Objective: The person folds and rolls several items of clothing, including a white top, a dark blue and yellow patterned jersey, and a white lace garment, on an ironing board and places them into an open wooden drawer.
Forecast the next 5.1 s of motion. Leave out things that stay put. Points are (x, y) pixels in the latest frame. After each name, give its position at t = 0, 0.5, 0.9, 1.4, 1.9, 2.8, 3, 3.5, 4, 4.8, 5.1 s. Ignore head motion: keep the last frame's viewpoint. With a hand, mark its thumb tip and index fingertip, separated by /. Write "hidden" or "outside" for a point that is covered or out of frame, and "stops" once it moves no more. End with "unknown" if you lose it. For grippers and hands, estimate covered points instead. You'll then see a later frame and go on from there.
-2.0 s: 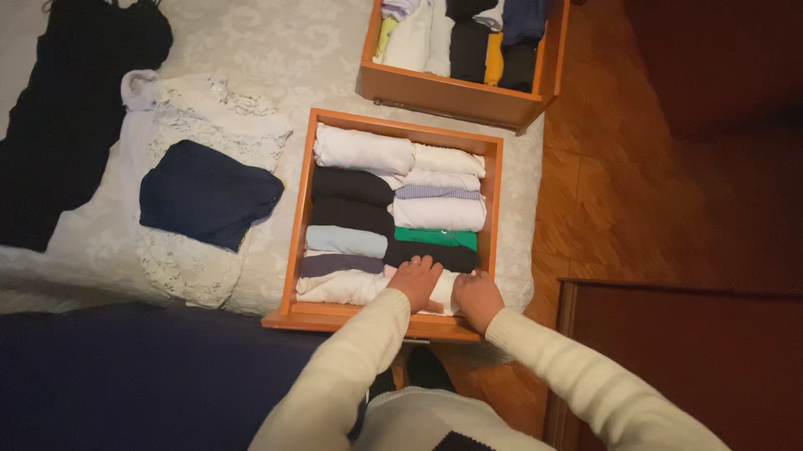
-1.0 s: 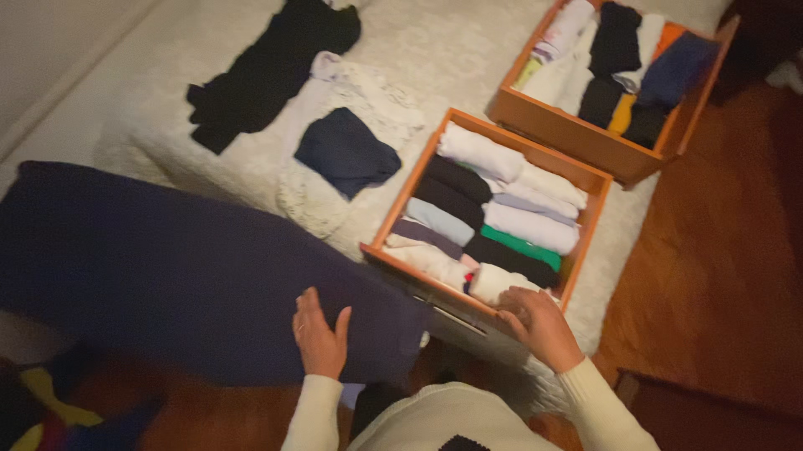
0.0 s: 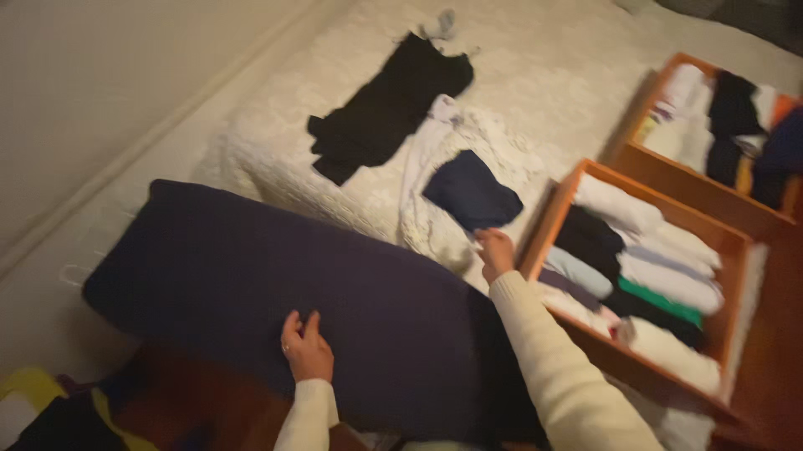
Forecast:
navy jersey with yellow and red trim: (472, 192) (464, 182) (366, 263) (347, 284) (313, 284) (318, 307) (327, 311) (324, 328) (321, 325) (338, 306) (336, 315)
left hand: (311, 330)/(314, 312) (322, 323)/(318, 313) (255, 308)/(294, 295) (268, 335)/(272, 306) (214, 295)/(208, 281) (235, 284)/(222, 253) (234, 288)/(231, 282) (191, 310)/(193, 309) (209, 266)/(204, 272) (188, 315)/(191, 309) (158, 331)/(171, 329)
right hand: (483, 241)/(483, 228) (471, 189)/(493, 202) (297, 331)/(299, 317) (394, 289)/(408, 279) (435, 251)/(435, 265) (402, 360)/(431, 346) (404, 354)/(425, 335) (459, 416)/(453, 438) (471, 360)/(489, 364) (426, 421)/(472, 425) (444, 429)/(461, 444)

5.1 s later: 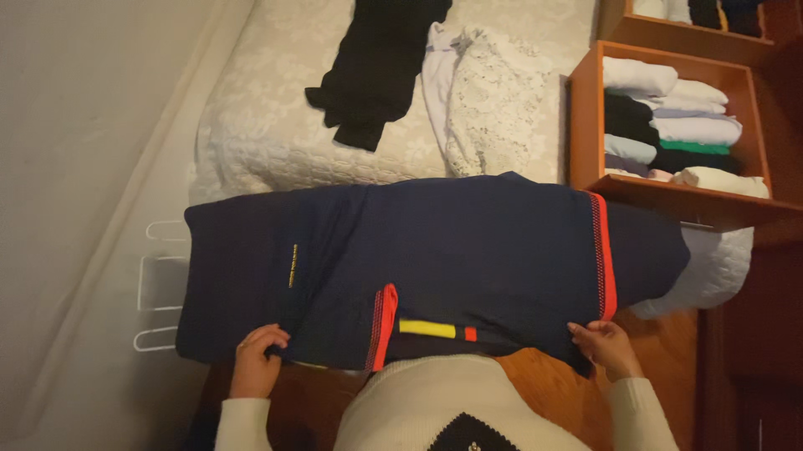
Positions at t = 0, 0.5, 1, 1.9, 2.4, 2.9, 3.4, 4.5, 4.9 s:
navy jersey with yellow and red trim: (442, 269) (425, 272) (425, 268) (432, 268) (431, 272) (431, 245) (441, 242) (431, 252) (427, 263)
left hand: (270, 357)/(285, 349) (274, 235)/(257, 238) (263, 190)/(260, 195) (288, 333)/(268, 332) (292, 372)/(297, 351) (271, 268)/(280, 274) (279, 298)/(275, 287) (218, 308)/(216, 293) (271, 327)/(252, 320)
right hand: (571, 325)/(592, 330) (566, 250)/(597, 242) (595, 182)/(595, 190) (578, 311)/(591, 315) (583, 353)/(604, 342) (585, 262)/(591, 262) (605, 259)/(609, 245) (621, 266)/(629, 240) (591, 284)/(605, 274)

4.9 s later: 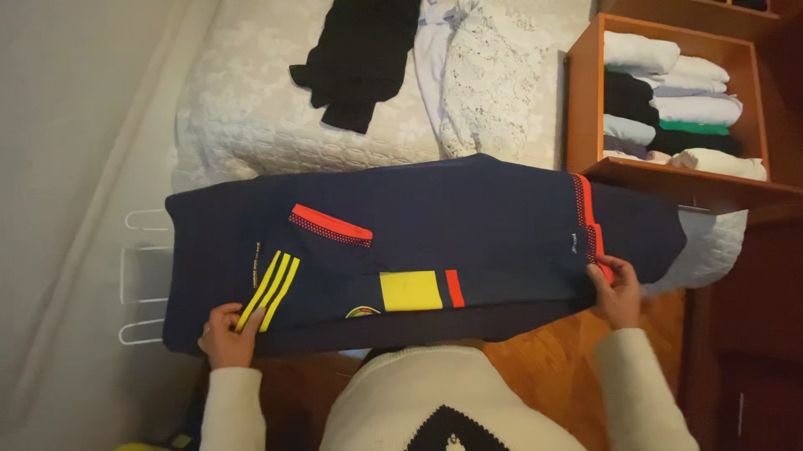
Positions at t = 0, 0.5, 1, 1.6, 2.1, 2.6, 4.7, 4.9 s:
navy jersey with yellow and red trim: (420, 248) (418, 241) (431, 244) (438, 243) (444, 241) (436, 236) (423, 254) (429, 240)
left hand: (261, 315)/(241, 309) (361, 288)/(345, 273) (338, 298)/(287, 273) (303, 280)/(277, 264) (294, 285)/(267, 269) (282, 306)/(272, 289) (308, 144)/(303, 154) (289, 136)/(292, 137)
right hand: (587, 268)/(601, 257) (515, 262)/(525, 255) (535, 261)/(573, 236) (462, 242)/(471, 226) (315, 231)/(314, 204) (362, 278)/(355, 272) (546, 191)/(555, 195) (582, 172)/(572, 157)

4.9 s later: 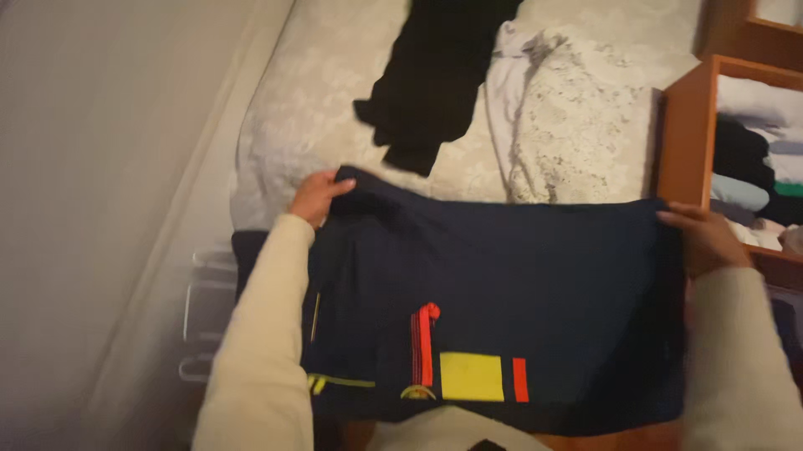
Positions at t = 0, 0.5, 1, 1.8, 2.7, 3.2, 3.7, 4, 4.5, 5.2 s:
navy jersey with yellow and red trim: (492, 301) (500, 328) (501, 334) (490, 342) (490, 338) (501, 334) (505, 337) (506, 337) (519, 343) (515, 334)
left hand: (355, 185)/(357, 185) (335, 356)/(341, 337) (325, 366)/(334, 360) (305, 276)/(299, 294) (387, 297)/(347, 269) (369, 326)/(334, 299) (353, 391)/(355, 367) (339, 388)/(323, 359) (368, 329)/(353, 315) (392, 309)/(357, 285)
right hand: (672, 235)/(661, 217) (687, 349)/(681, 327) (698, 369)/(712, 354) (658, 295)/(686, 315) (614, 320)/(645, 300) (625, 316)/(663, 298) (627, 319)/(664, 301) (626, 320)/(662, 302) (403, 382)/(412, 329) (418, 326)/(432, 299)

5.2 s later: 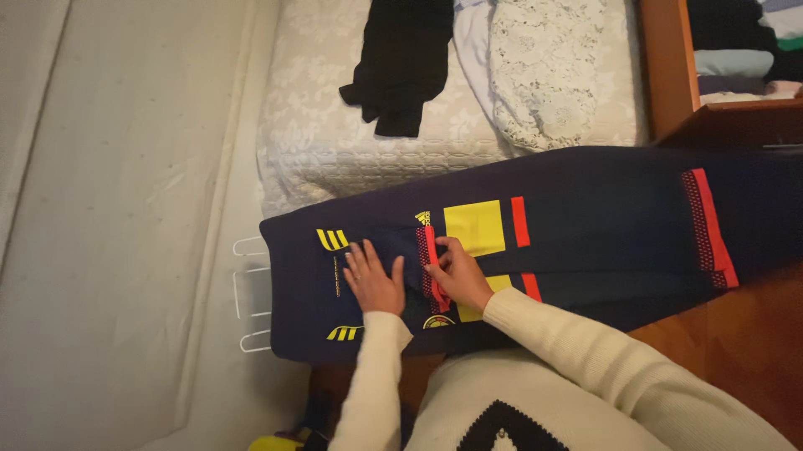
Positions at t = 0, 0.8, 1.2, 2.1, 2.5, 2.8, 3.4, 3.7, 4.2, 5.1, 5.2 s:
navy jersey with yellow and red trim: (521, 256) (515, 255) (484, 265) (478, 265) (468, 273) (451, 276) (444, 278) (438, 281) (433, 280) stops
left hand: (401, 257)/(366, 242) (431, 274)/(395, 247) (471, 285)/(464, 260) (485, 286)/(472, 269) (560, 309)/(551, 285) (610, 276)/(618, 257) (630, 246)/(599, 252) (582, 231)/(567, 236) (561, 214)/(550, 213) (551, 210)/(534, 203) (547, 212)/(534, 208)
right hand: (428, 268)/(437, 243) (458, 278)/(459, 242) (623, 257)/(653, 233) (686, 251)/(727, 243) (647, 255)/(668, 236) (606, 283)/(609, 259) (601, 282)/(613, 238) (577, 289)/(583, 251) (574, 285)/(599, 258) (555, 292)/(572, 267) (551, 293)/(580, 264)

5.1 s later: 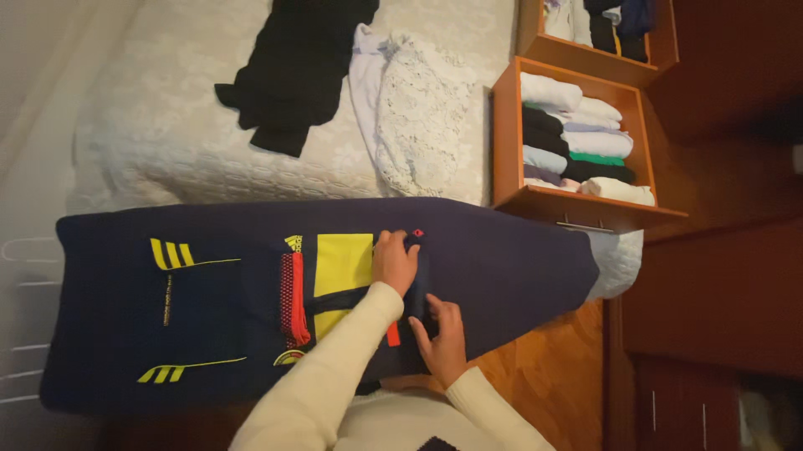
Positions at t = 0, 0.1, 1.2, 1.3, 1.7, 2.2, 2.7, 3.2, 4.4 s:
navy jersey with yellow and red trim: (289, 304) (290, 304) (288, 300) (285, 300) (287, 296) (284, 296) (273, 298) (273, 297) (294, 298)
left hand: (416, 245)/(403, 238) (413, 247)/(403, 241) (390, 283)/(389, 273) (391, 290)/(389, 275) (408, 321)/(379, 282) (387, 318)/(373, 305) (366, 322)/(356, 308) (388, 315)/(365, 304) (345, 300)/(339, 303)
right hand: (413, 321)/(429, 298) (408, 322)/(435, 296) (403, 319)/(393, 310) (409, 305)/(407, 311) (411, 268)/(381, 252) (388, 251)/(363, 254) (359, 258)/(345, 235) (341, 249)/(343, 239) (359, 276)/(369, 249)

